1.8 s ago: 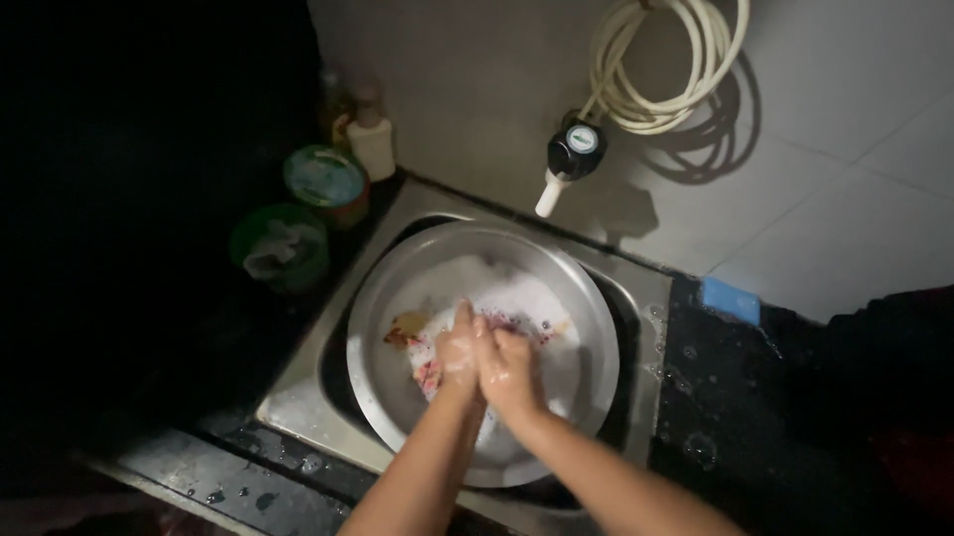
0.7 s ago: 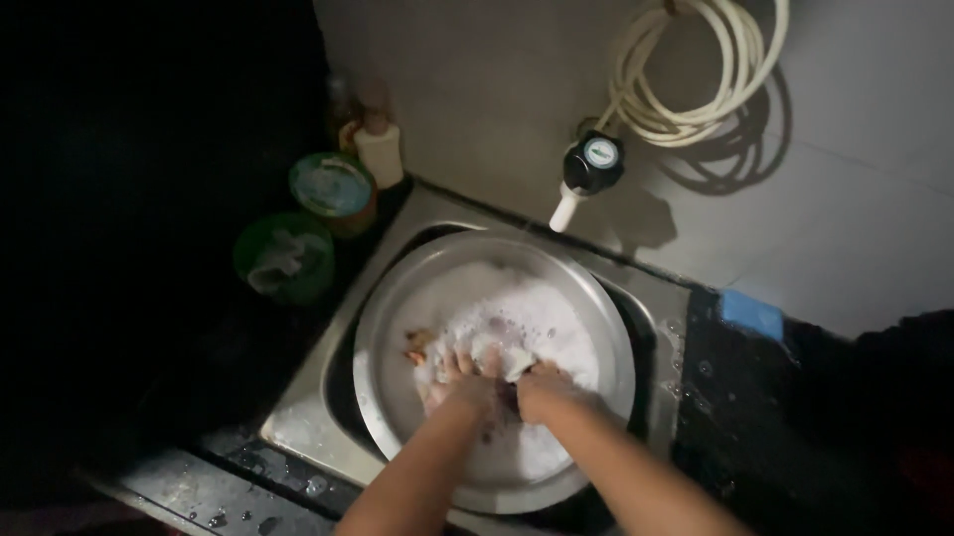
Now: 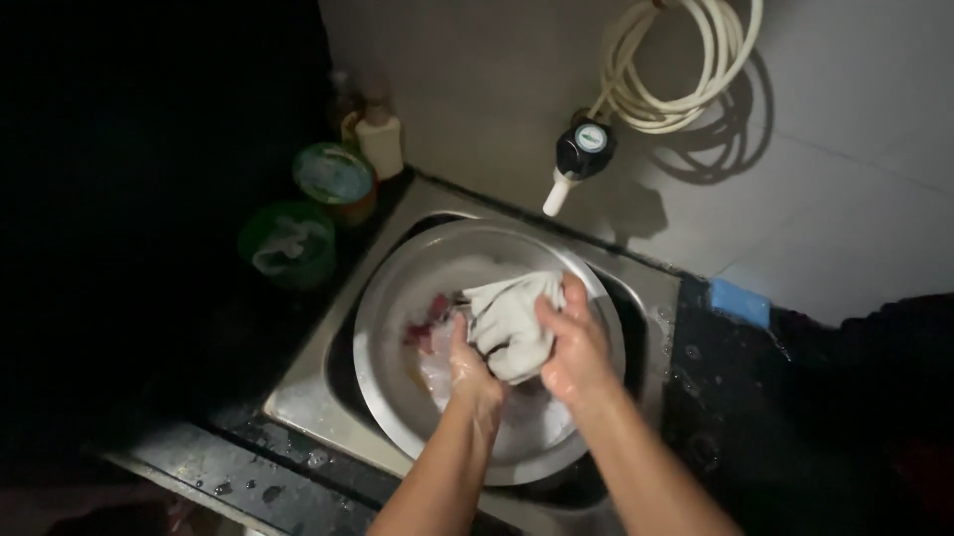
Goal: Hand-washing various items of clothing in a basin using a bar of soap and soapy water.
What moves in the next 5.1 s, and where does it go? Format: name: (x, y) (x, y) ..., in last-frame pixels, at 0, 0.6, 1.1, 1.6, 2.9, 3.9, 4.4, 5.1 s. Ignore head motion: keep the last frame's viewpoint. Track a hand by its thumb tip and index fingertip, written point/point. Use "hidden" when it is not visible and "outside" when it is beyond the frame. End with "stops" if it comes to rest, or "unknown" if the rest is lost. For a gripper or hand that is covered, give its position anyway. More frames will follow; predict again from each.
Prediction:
small white cloth: (511, 323) (488, 362) (506, 362) (509, 292) (520, 325) (470, 351) (494, 341) (678, 411)
left hand: (465, 314)/(503, 312) (479, 313)/(474, 314) (502, 327)/(472, 289) (459, 294)/(457, 275) (500, 318)/(509, 292) (460, 318)/(466, 331) (462, 308)/(473, 290) (641, 446)/(626, 379)
right hand: (537, 305)/(541, 279) (500, 330)/(487, 337) (536, 332)/(504, 345) (572, 246)/(554, 265) (531, 282)/(509, 290) (476, 321)/(469, 354) (507, 322)/(503, 327) (744, 374)/(742, 350)

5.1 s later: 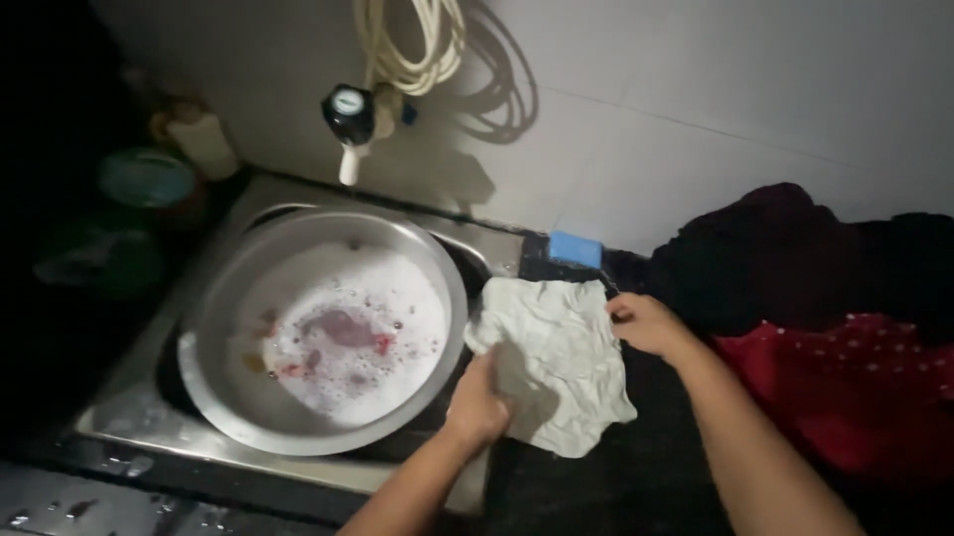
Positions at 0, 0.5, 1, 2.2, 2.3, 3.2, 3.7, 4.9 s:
small white cloth: (552, 362) (560, 366) (561, 364) (540, 367) (549, 376) (555, 337) (553, 340) (546, 350)
blue soap bar: (574, 250) (569, 249) (574, 241) (528, 251) (525, 241) (563, 248) stops
left hand: (513, 396)/(496, 339) (520, 430)/(491, 385) (520, 428)/(492, 384) (527, 456)/(499, 391) (523, 459)/(509, 397) (495, 450)/(515, 436) (501, 438)/(511, 429) (509, 433)/(507, 429)
right hand: (609, 320)/(607, 300) (566, 271)/(575, 237) (568, 262)/(579, 227) (514, 244)/(520, 226) (511, 247)/(521, 244) (491, 360)/(493, 317) (539, 405)/(544, 355) (528, 306)/(565, 280)

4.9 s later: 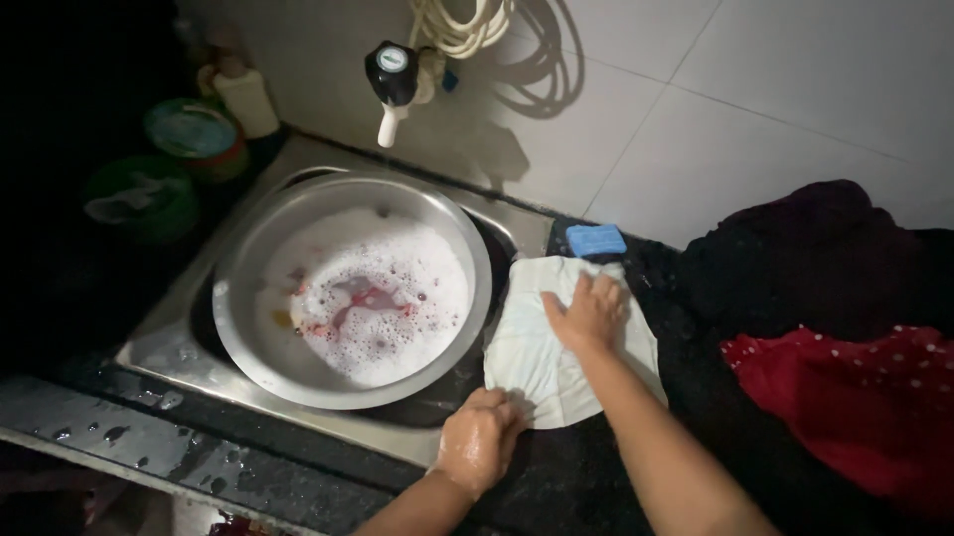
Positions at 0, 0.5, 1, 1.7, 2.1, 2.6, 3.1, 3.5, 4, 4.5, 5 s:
small white cloth: (563, 342) (587, 304) (460, 305) (397, 295) (394, 289) (408, 261) (412, 295) (410, 302) (412, 272) (382, 287) (419, 298)
left hand: (518, 424)/(517, 419) (499, 328)/(512, 341) (445, 254)/(448, 253) (392, 248)/(383, 256) (378, 308)/(360, 280) (376, 263)/(391, 283) (390, 266)/(405, 274) (392, 272)/(399, 271) (350, 265)/(348, 255) (388, 276)/(411, 274) (407, 273)/(419, 274)
right hand: (548, 295)/(588, 271) (631, 255)/(619, 237) (456, 269)/(459, 283) (414, 253)/(396, 273) (426, 290)/(434, 273) (439, 217)/(423, 224) (396, 242)/(408, 273) (419, 254)/(414, 280) (450, 216)/(438, 231) (380, 253)/(394, 284) (425, 244)/(422, 284)

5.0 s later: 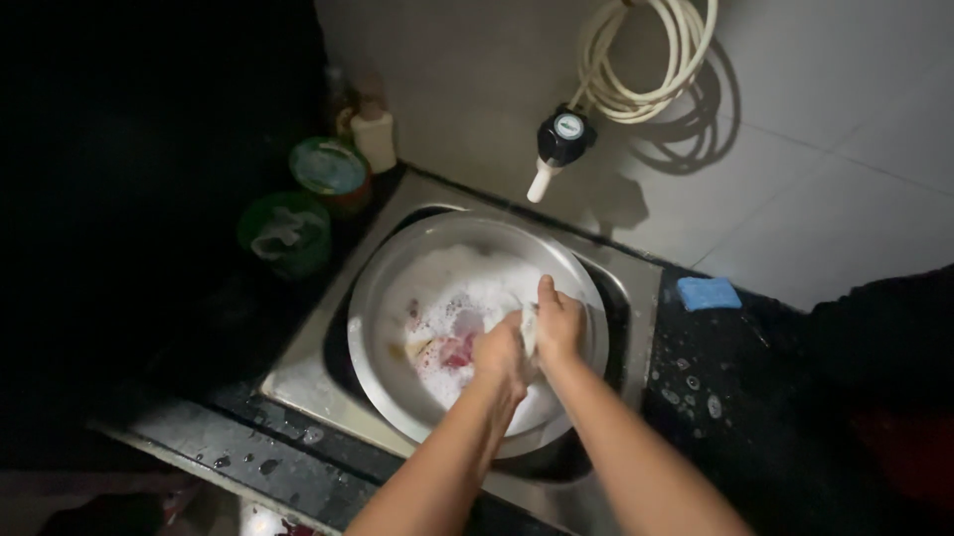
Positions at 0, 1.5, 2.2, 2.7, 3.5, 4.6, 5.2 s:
small white cloth: (528, 333) (479, 312) (510, 317) (494, 357) (528, 321) (490, 311) hidden
left hand: (519, 308)/(526, 309) (493, 354)/(486, 336) (499, 272)/(504, 258) (494, 306)/(503, 304) (518, 301)/(527, 294) (497, 283)/(494, 292) (484, 362)/(482, 342)
right hand: (539, 282)/(529, 320) (502, 347)/(504, 349) (530, 299)/(522, 270) (471, 360)/(493, 355) (555, 256)/(523, 281) (510, 272)/(505, 295) (503, 378)/(490, 338)

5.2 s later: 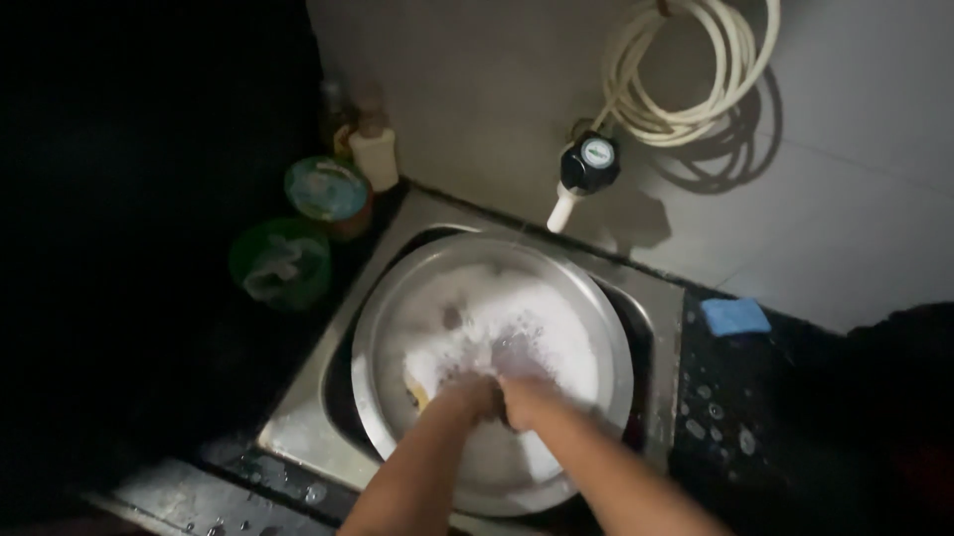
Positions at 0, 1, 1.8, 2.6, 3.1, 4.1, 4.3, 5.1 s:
small white cloth: hidden (545, 310) (521, 335) (524, 383) (505, 371) (532, 353) (522, 340) (557, 346)
left hand: (492, 393)/(489, 369) (477, 325)/(478, 305) (506, 314)/(510, 315) (535, 368)/(544, 377) (500, 391)/(549, 384) (552, 381)/(551, 389) (540, 391)/(496, 344) (597, 399)/(531, 351)
right hand: (512, 409)/(497, 364) (566, 302)/(569, 275) (537, 346)/(528, 319) (538, 322)/(502, 336) (529, 301)/(512, 303) (522, 338)/(516, 309) (501, 332)/(501, 310) (575, 349)/(575, 354)

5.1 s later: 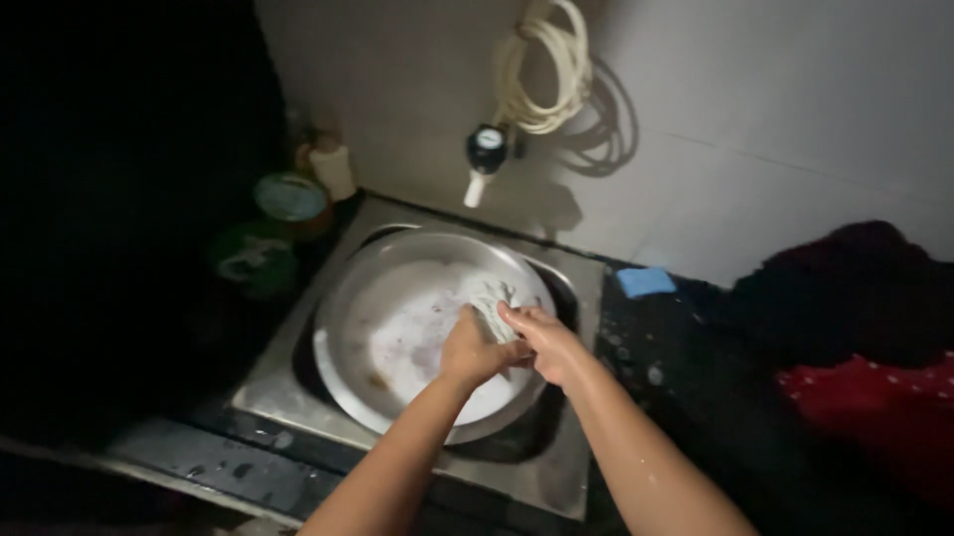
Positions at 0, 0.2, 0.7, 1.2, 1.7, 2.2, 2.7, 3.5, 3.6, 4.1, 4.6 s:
small white cloth: (496, 314) (558, 324) (765, 336) (948, 386) (948, 386) hidden hidden hidden hidden hidden hidden
red and yellow patterned cloth: hidden hidden hidden hidden hidden (458, 354) (457, 339) (457, 336) (462, 337) (445, 320) (431, 312)
left hand: (522, 343)/(470, 314) (563, 343)/(530, 304) (643, 347)/(642, 340) (617, 380)/(608, 334) (439, 348)/(413, 323) (452, 358)/(442, 361) (402, 325)/(381, 308) (452, 387)/(453, 375) (449, 378)/(447, 375) (417, 288)/(451, 282) (433, 296)/(439, 302)
right hand: (504, 306)/(510, 317) (575, 324)/(568, 327) (871, 337)/(862, 327) (759, 450)/(785, 398) (561, 337)/(599, 295) (475, 342)/(475, 336) (480, 309)/(475, 311) (471, 368)/(476, 328) (470, 357)/(476, 330) (451, 272)/(443, 280) (438, 299)/(439, 325)

